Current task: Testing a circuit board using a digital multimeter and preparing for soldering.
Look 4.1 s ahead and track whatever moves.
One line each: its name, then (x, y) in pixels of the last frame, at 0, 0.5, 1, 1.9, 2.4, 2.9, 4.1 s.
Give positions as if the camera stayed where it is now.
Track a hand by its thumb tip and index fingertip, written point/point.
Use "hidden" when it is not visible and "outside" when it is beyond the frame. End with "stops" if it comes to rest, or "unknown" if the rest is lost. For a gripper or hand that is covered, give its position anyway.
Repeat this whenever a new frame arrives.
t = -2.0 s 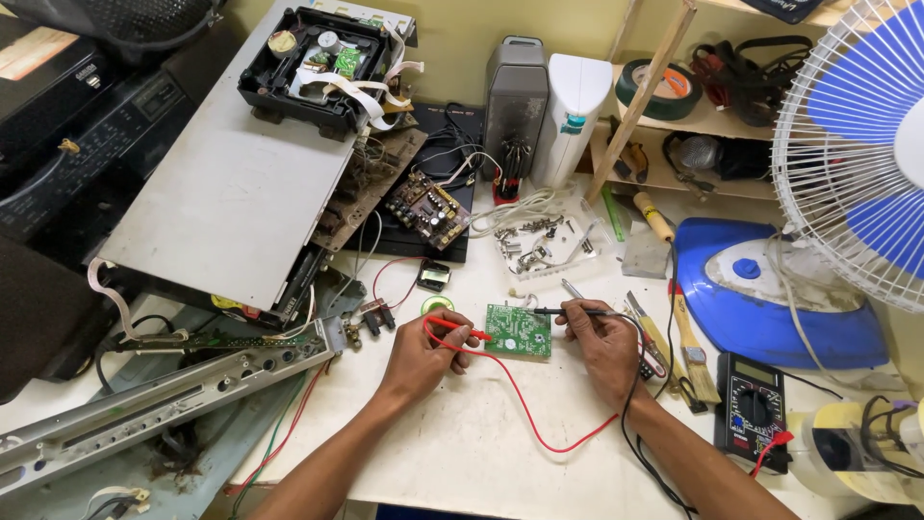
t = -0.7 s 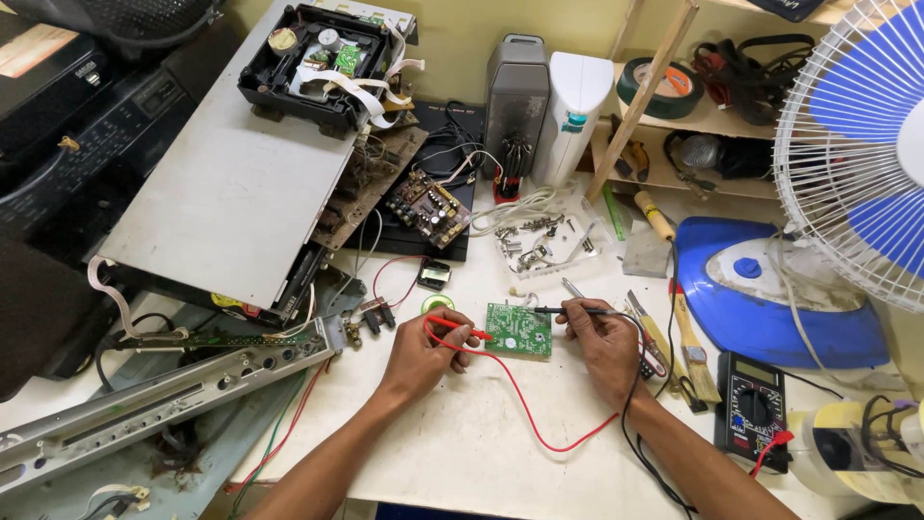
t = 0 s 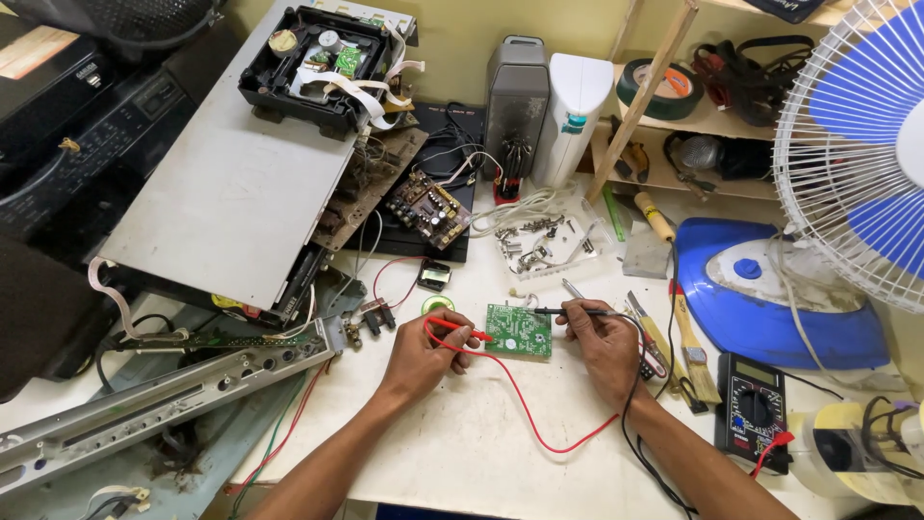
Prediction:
red multimeter probe: (459, 329) (460, 329) (461, 329) (465, 322) (516, 336) (503, 327) (721, 233)
black multimeter probe: (566, 312) (565, 311) (566, 311) (574, 315) (533, 323) (510, 321) (726, 225)
left hand: (468, 330)/(473, 330) (468, 330)/(474, 330) (468, 329)/(474, 330) (474, 328)/(481, 314) (505, 374)/(513, 311) (517, 377)/(492, 305) (499, 356)/(493, 298)
right hand: (572, 305)/(564, 306) (573, 306)/(565, 307) (573, 306)/(565, 306) (576, 316)/(570, 310) (544, 345)/(527, 326) (528, 374)/(509, 317) (724, 261)/(726, 249)

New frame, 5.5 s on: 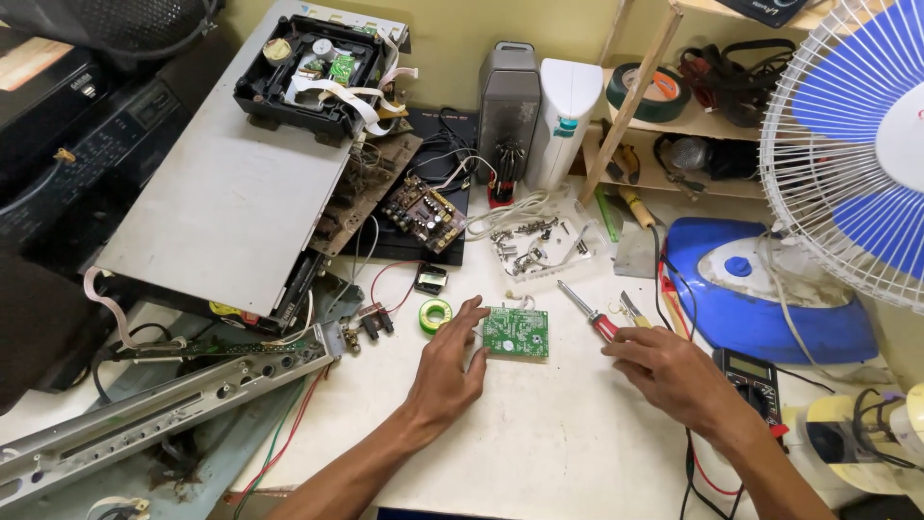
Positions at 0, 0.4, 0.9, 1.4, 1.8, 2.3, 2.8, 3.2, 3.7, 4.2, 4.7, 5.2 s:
green solder wire spool: (435, 316) (436, 316) (437, 318) (437, 320) (453, 312) (499, 311) (499, 326) (491, 315) stops
left hand: (484, 353)/(489, 309) (447, 320)/(450, 285) (443, 335)/(455, 301) (432, 335)/(450, 291) (467, 330)/(468, 293) (511, 331)/(514, 297) (510, 340)/(516, 309) (502, 326)/(506, 300) (503, 329)/(510, 305) (501, 328)/(509, 303) (497, 321)/(505, 296) (494, 316)/(502, 303)
right hand: (618, 367)/(604, 347) (670, 343)/(670, 330) (642, 341)/(647, 307) (562, 357)/(556, 321) (540, 344)/(528, 314) (541, 318)/(539, 283) (534, 324)/(528, 316) (543, 324)/(539, 325) (551, 325)/(545, 329) (555, 326)/(553, 329) (556, 328)/(556, 335) (558, 330)/(560, 336)

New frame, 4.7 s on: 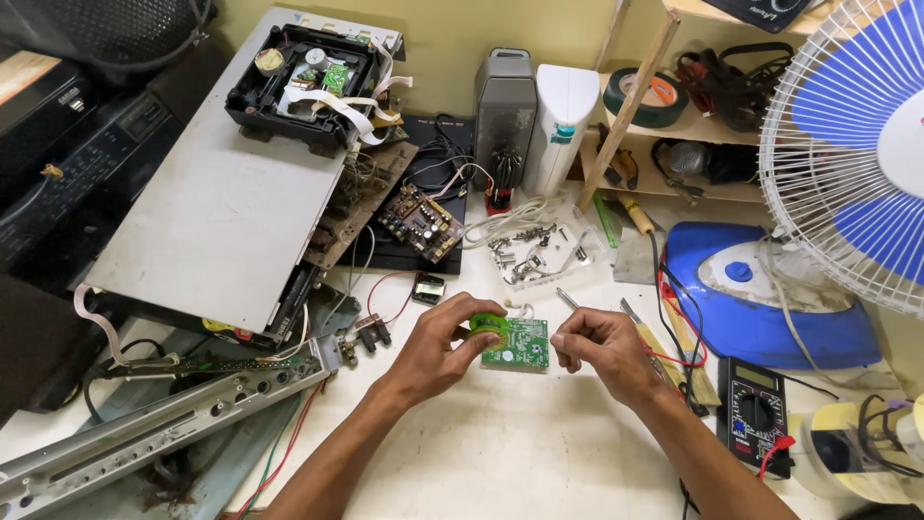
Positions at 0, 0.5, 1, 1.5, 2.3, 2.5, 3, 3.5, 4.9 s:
green solder wire spool: (488, 328) (487, 331) (489, 331) (478, 334) (476, 321) (475, 323) (472, 325) (467, 322) (448, 313)
left hand: (495, 334)/(503, 308) (491, 329)/(500, 315) (493, 331)/(498, 324) (493, 333)/(501, 328) (492, 321)/(495, 312) (494, 325)/(497, 309) (491, 325)/(497, 321) (485, 319)/(491, 317) (467, 307)/(472, 305)
right hand: (555, 339)/(555, 346) (557, 341)/(559, 347) (565, 337)/(563, 341) (558, 339)/(557, 342) (559, 333)/(557, 337) (559, 333)/(558, 337) (564, 331)/(563, 335) (560, 332)/(559, 337) (667, 220)/(652, 203)

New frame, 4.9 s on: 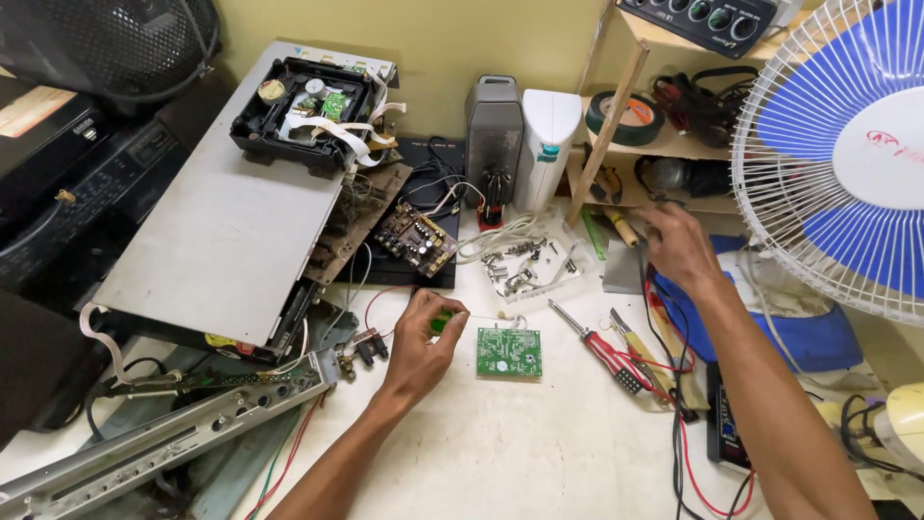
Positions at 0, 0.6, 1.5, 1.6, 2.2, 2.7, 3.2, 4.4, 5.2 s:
wooden-handled soldering iron: (621, 225) (617, 223) (622, 226) (621, 224) (629, 232) (626, 230) (628, 230) (655, 248) (631, 273)
right hand: (650, 230)/(634, 214) (617, 232)/(641, 237) (630, 245)/(647, 246) (630, 244)/(644, 246) (639, 257)/(654, 258) (632, 253)/(646, 230) (610, 253)/(641, 259) (690, 256)/(699, 263) (678, 296)/(647, 270)

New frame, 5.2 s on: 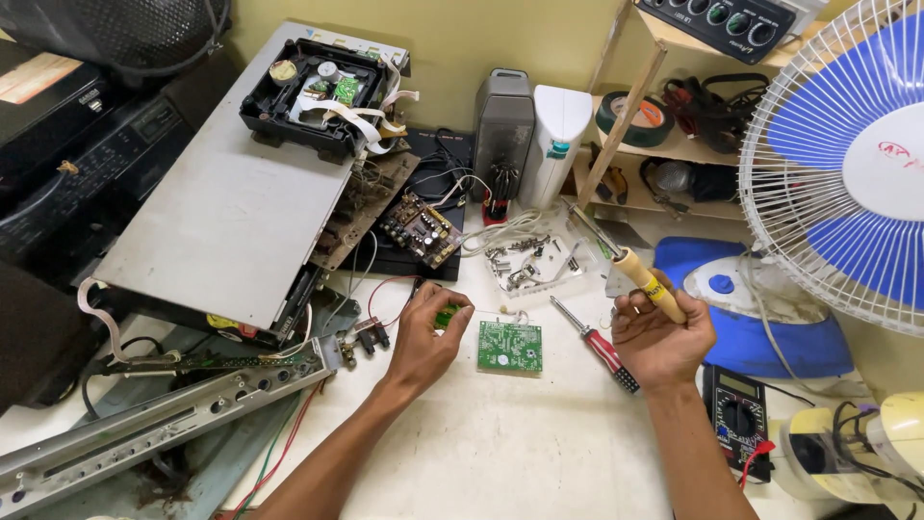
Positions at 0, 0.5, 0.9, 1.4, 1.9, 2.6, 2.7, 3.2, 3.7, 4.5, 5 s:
wooden-handled soldering iron: (640, 274) (647, 284) (703, 274) (744, 277) (740, 277) (738, 282) (737, 281) (726, 277) (706, 279) (689, 286) (671, 295)
small wooden paintbrush: hidden hidden hidden hidden hidden hidden hidden (598, 274) (556, 235) (537, 222) (529, 241)
left hand: (466, 311)/(470, 310) (462, 312)/(466, 311) (466, 329)/(463, 317) (535, 336)/(538, 315) (656, 336)/(677, 342) (668, 352)/(671, 340) (666, 355)/(672, 340) (565, 269)/(571, 265) (527, 243)/(519, 225) (515, 222)/(509, 212) (512, 236)/(508, 225)
right hand: (684, 299)/(655, 272) (693, 284)/(673, 275) (757, 279)/(729, 274) (790, 288)/(770, 286) (783, 288)/(764, 285) (779, 288)/(762, 289) (778, 288)/(762, 288) (770, 289)/(754, 288) (752, 289)/(737, 287) (725, 315)/(724, 302) (705, 336)/(697, 321)

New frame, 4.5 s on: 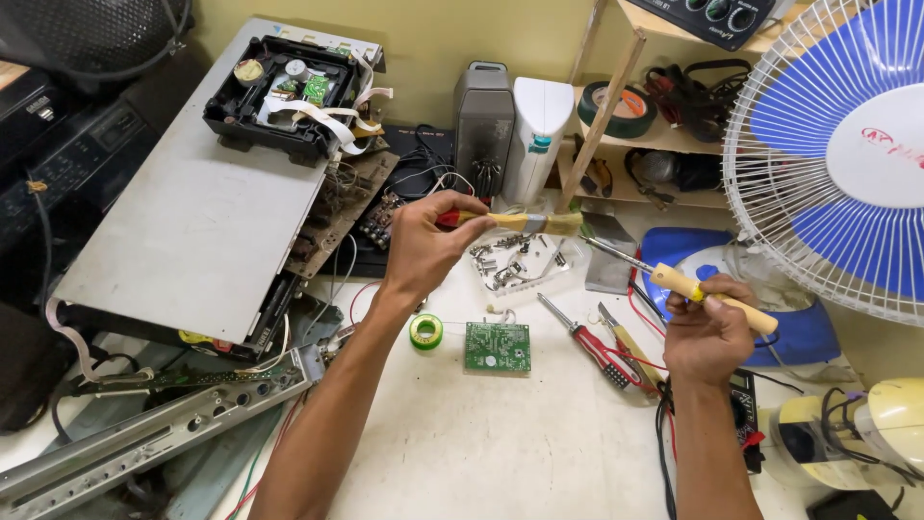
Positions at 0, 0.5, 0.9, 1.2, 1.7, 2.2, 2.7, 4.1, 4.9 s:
wooden-handled soldering iron: (674, 282) (656, 291) (677, 274) (677, 282) (712, 269) (727, 264) (724, 264) (706, 269) (650, 287)
small wooden paintbrush: (517, 222) (509, 242) (524, 234) (515, 223) (533, 234) (625, 284) hidden hidden hidden
left hand: (494, 223)/(487, 213) (492, 238)/(487, 226) (499, 233)/(494, 221) (490, 225)/(485, 216) (500, 231)/(501, 230) (622, 301)/(632, 294) (668, 314)/(660, 322) (447, 326)/(446, 296) (434, 349)/(429, 325)
right hand: (712, 310)/(709, 296) (692, 332)/(683, 317) (713, 291)/(709, 284) (721, 282)/(710, 285) (757, 287)/(741, 285) (767, 291)/(752, 284) (760, 294)/(754, 284) (751, 298)/(731, 277) (706, 283)/(668, 278)

